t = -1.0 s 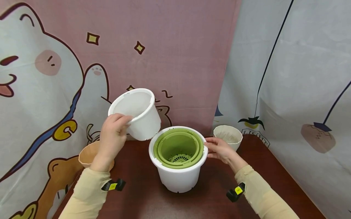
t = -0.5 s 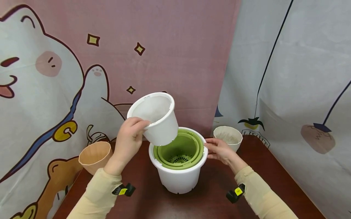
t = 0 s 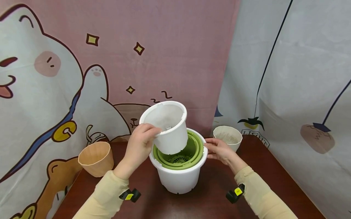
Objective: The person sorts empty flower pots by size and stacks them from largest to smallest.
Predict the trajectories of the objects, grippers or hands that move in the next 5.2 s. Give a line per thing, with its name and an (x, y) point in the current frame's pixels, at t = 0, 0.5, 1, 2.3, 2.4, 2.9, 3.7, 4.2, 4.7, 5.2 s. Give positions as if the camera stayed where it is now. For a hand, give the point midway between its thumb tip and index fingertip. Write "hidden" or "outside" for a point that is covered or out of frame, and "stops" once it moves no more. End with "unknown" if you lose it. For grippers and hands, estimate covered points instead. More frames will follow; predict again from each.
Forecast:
small white flower pot: (166, 127) (172, 132) (176, 138) (178, 146) stops
left hand: (162, 134) (168, 138) (172, 145) (177, 158) (177, 158) (178, 160) (157, 151) (143, 152) (128, 153) (115, 154)

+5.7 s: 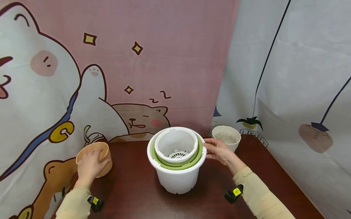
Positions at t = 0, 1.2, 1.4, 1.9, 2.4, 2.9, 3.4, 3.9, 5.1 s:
peach flower pot: (95, 159) (95, 159) (95, 159) (103, 158) (113, 152) (119, 143) (124, 132) (130, 123) (161, 122)
left hand: (109, 156) (106, 160) (105, 161) (109, 161) (116, 155) (118, 148) (122, 138) (126, 131) (156, 132)

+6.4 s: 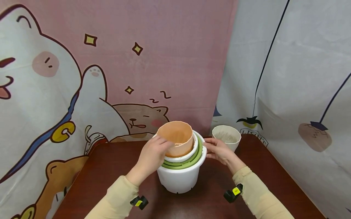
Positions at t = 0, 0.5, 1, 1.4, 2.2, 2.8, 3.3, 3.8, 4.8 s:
left hand: (173, 147) (174, 150) (175, 151) (176, 152) (162, 143) (154, 140) (154, 142) (156, 142) (157, 142)
right hand: (206, 143) (206, 143) (206, 143) (206, 143) (207, 143) (206, 143) (206, 143) (206, 143) (219, 142)

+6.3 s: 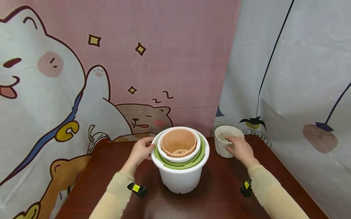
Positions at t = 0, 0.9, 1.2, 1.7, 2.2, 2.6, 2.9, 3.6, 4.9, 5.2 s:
cream ribbed flower pot: (229, 141) (229, 142) (229, 143) (226, 129) (220, 116) (208, 111) (199, 112) (183, 125) (178, 136) (178, 137)
right hand: (230, 144) (231, 145) (233, 144) (234, 132) (230, 121) (222, 119) (214, 122) (200, 132) (193, 142) (192, 144)

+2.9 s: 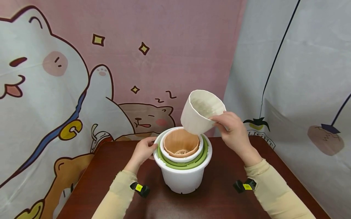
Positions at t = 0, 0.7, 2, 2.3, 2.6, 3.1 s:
cream ribbed flower pot: (202, 112) (186, 125) (180, 136) stops
right hand: (217, 122) (203, 132) (196, 142) (195, 144) (193, 145) (198, 144)

